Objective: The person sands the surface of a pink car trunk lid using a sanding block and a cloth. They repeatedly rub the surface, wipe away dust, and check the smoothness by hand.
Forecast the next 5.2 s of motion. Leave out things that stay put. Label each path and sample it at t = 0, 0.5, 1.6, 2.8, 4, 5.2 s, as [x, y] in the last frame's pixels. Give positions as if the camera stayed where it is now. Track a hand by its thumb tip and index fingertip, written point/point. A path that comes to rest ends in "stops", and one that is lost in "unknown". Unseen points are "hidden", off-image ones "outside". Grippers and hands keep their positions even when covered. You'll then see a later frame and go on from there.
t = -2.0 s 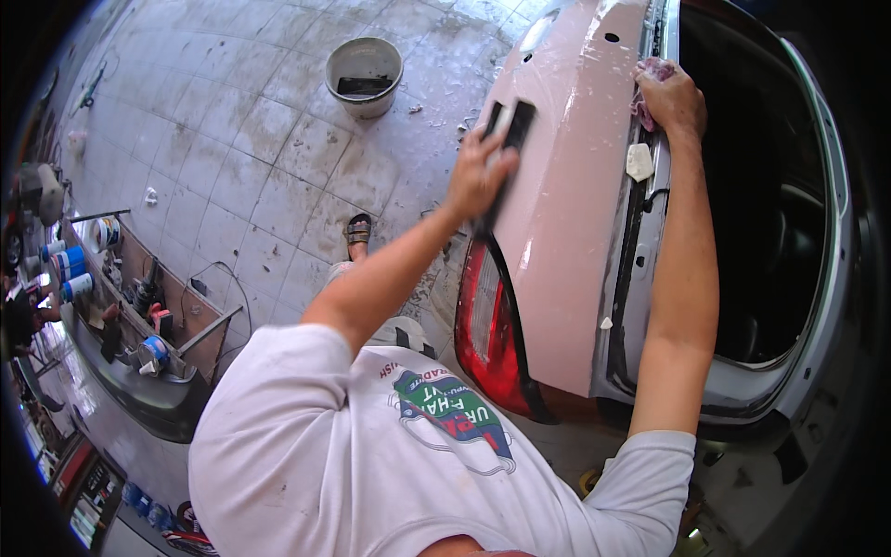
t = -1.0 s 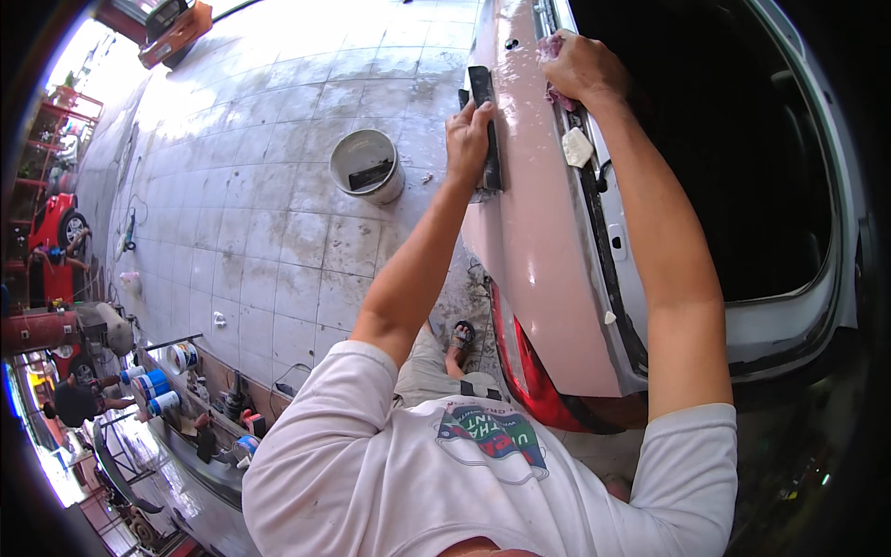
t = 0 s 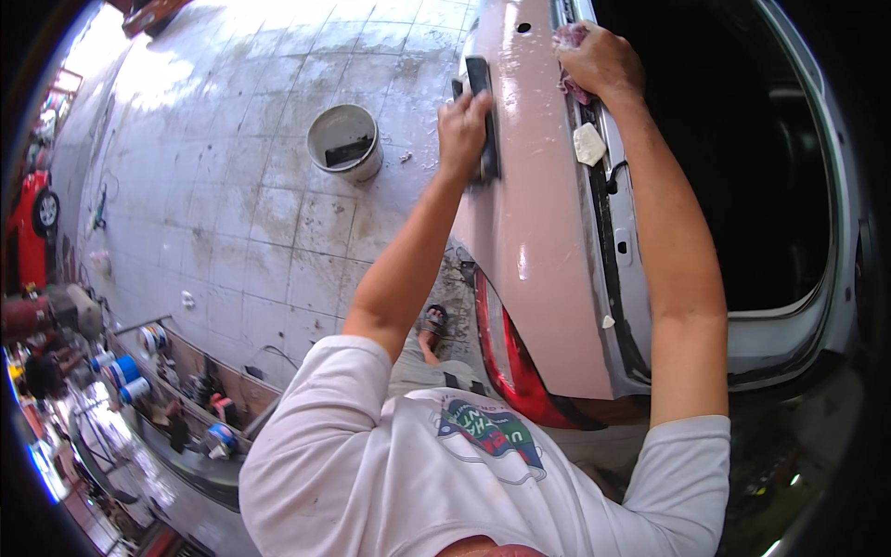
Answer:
long black sanding block: [477, 121] [507, 173] [488, 139] [509, 156] [475, 115] [500, 228]
crumpled pink-purple cloth: [572, 56] [589, 61] [589, 59] [597, 72] [589, 53] [612, 59]
left hand: [483, 100]/[485, 102] [521, 161]/[502, 131] [497, 118]/[487, 100] [520, 140]/[507, 115] [484, 97]/[471, 92] [518, 225]/[501, 184]
right hand: [566, 47]/[572, 33] [573, 48]/[587, 41] [574, 50]/[589, 39] [590, 62]/[602, 51] [568, 44]/[586, 34] [586, 46]/[605, 35]

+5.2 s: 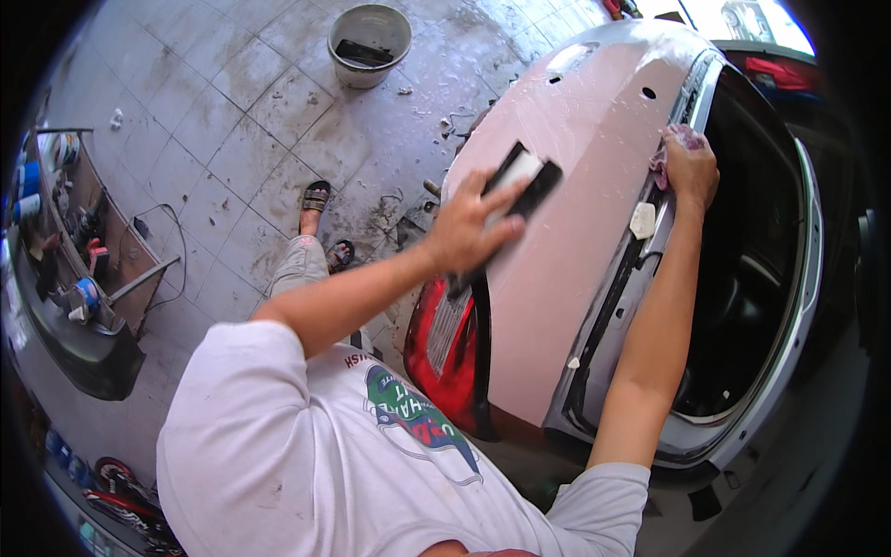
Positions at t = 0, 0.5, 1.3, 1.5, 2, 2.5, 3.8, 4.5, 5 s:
long black sanding block: [500, 219] [479, 168] [522, 196] [501, 99] [567, 78] [573, 99] [569, 103] [567, 94] [571, 64]
crumpled pink-purple cloth: [674, 150] [679, 152] [676, 159] [669, 142] [666, 134] [664, 139] [665, 141] [666, 140] [665, 133]
left hand: [521, 227]/[524, 180] [500, 169]/[498, 133] [548, 197]/[546, 157] [530, 107]/[525, 90] [591, 76]/[576, 56] [592, 104]/[586, 79] [587, 99]/[582, 75] [587, 89]/[583, 69] [597, 65]/[588, 53]

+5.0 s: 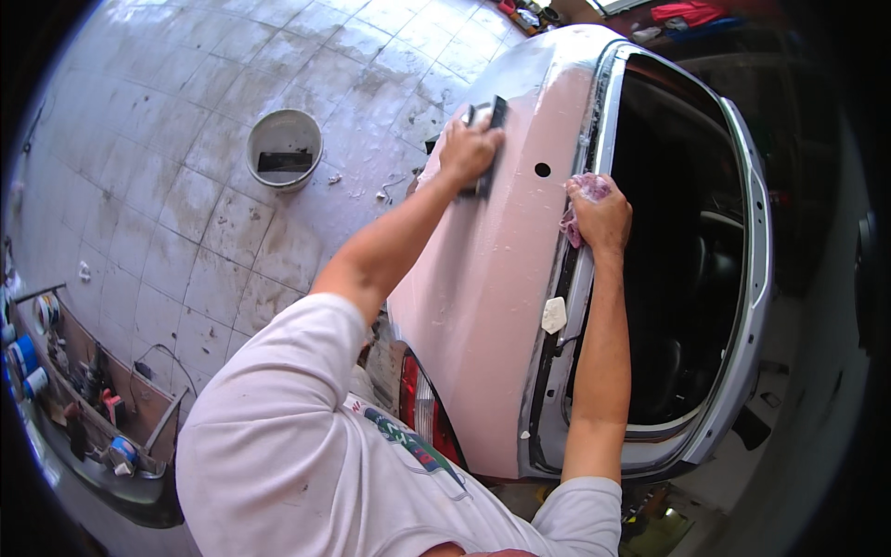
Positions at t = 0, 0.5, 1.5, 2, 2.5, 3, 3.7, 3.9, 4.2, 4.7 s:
long black sanding block: [480, 148] [496, 112] [501, 151] [495, 187] [507, 185] [489, 226] [490, 169] [491, 208] [495, 183] [470, 159]
left hand: [505, 143]/[496, 126] [515, 108]/[513, 103] [512, 135]/[500, 121] [510, 171]/[501, 143] [528, 165]/[515, 144] [511, 205]/[501, 171] [506, 159]/[493, 139] [512, 189]/[503, 159] [512, 171]/[499, 148] [504, 141]/[478, 122]

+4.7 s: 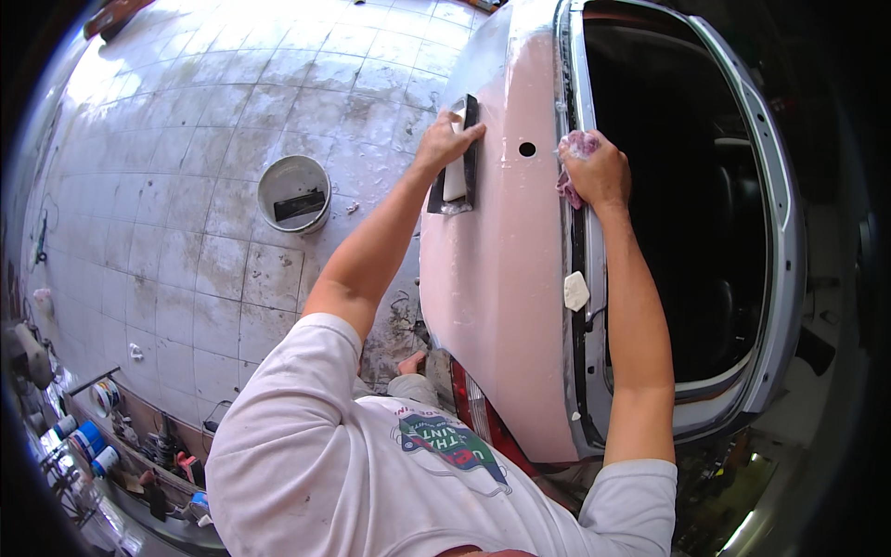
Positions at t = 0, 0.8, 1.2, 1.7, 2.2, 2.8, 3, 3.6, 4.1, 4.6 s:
long black sanding block: [457, 156] [493, 250] [493, 258] [489, 261] [475, 211] [457, 107] [477, 196] [482, 163] [484, 177] [466, 185]
crumpled pink-purple cloth: [576, 160] [590, 167] [590, 165] [586, 164] [571, 163] [556, 148] [566, 166] [583, 172] [592, 161] [592, 156]
left hand: [482, 129]/[453, 117] [508, 210]/[487, 180] [507, 225]/[488, 191] [502, 228]/[480, 197] [487, 181]/[478, 160] [476, 90]/[474, 92] [493, 159]/[491, 141] [499, 145]/[488, 117] [497, 154]/[481, 130] [486, 163]/[464, 146]

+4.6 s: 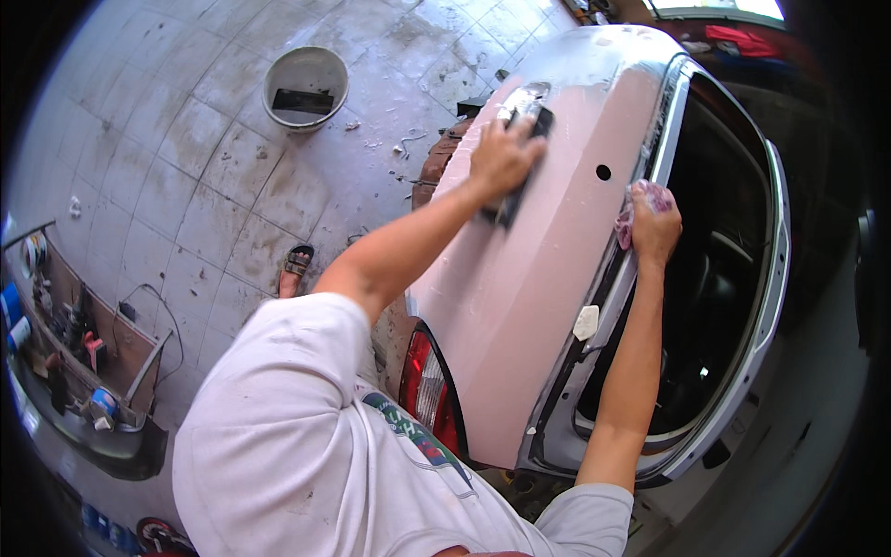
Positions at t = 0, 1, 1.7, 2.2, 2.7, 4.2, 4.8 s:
long black sanding block: [514, 167] [485, 174] [516, 192] [515, 190] [521, 193] [446, 230] [446, 248]
crumpled pink-purple cloth: [640, 207] [620, 202] [623, 209] [635, 218] [638, 218] [631, 191] [630, 201]
left hand: [547, 159]/[531, 130] [509, 173]/[505, 157] [553, 171]/[546, 150] [536, 170]/[530, 145] [548, 177]/[539, 145] [471, 222]/[466, 202] [476, 240]/[471, 209]
right hand: [636, 189]/[647, 191] [619, 191]/[629, 184] [622, 199]/[634, 195] [628, 195]/[641, 190] [632, 197]/[645, 194] [629, 184]/[643, 179] [627, 188]/[638, 185]

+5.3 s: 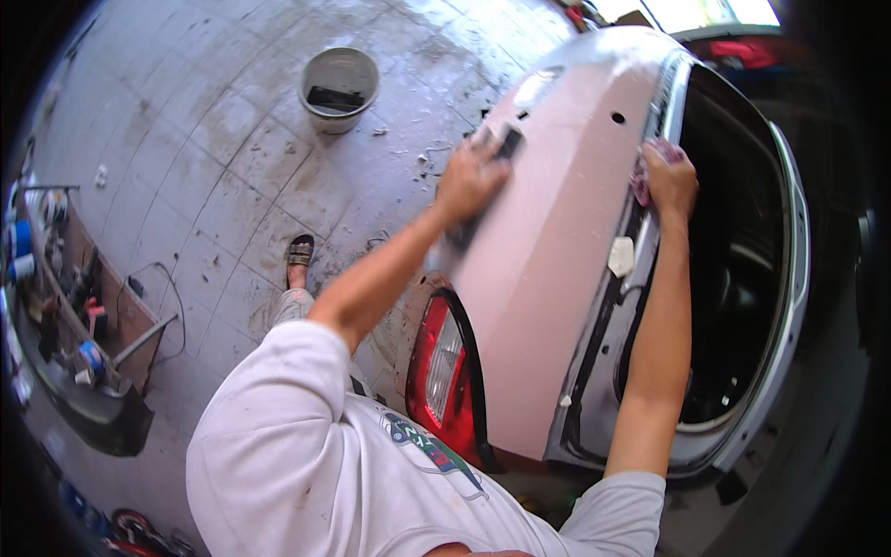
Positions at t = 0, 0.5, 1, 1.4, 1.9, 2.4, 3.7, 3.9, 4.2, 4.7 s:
long black sanding block: [479, 187] [470, 195] [499, 161] [508, 121] [508, 122] [535, 125] [547, 118] [554, 167] [567, 98] [578, 104]
crumpled pink-purple cloth: [651, 164] [670, 182] [670, 199] [657, 180] [640, 161] [641, 164] [652, 181] [652, 187] [648, 173] [655, 189]
left hand: [505, 175]/[500, 146] [491, 185]/[484, 158] [519, 152]/[519, 139] [528, 124]/[526, 109] [531, 105]/[519, 95] [558, 120]/[554, 112] [573, 99]/[555, 87] [585, 145]/[573, 117] [594, 97]/[585, 80] [598, 90]/[588, 79]
right hand: [650, 147]/[663, 148] [662, 159]/[668, 160] [662, 175]/[668, 177] [649, 158]/[661, 167] [635, 144]/[647, 151] [640, 152]/[651, 157] [648, 160]/[660, 166] stops

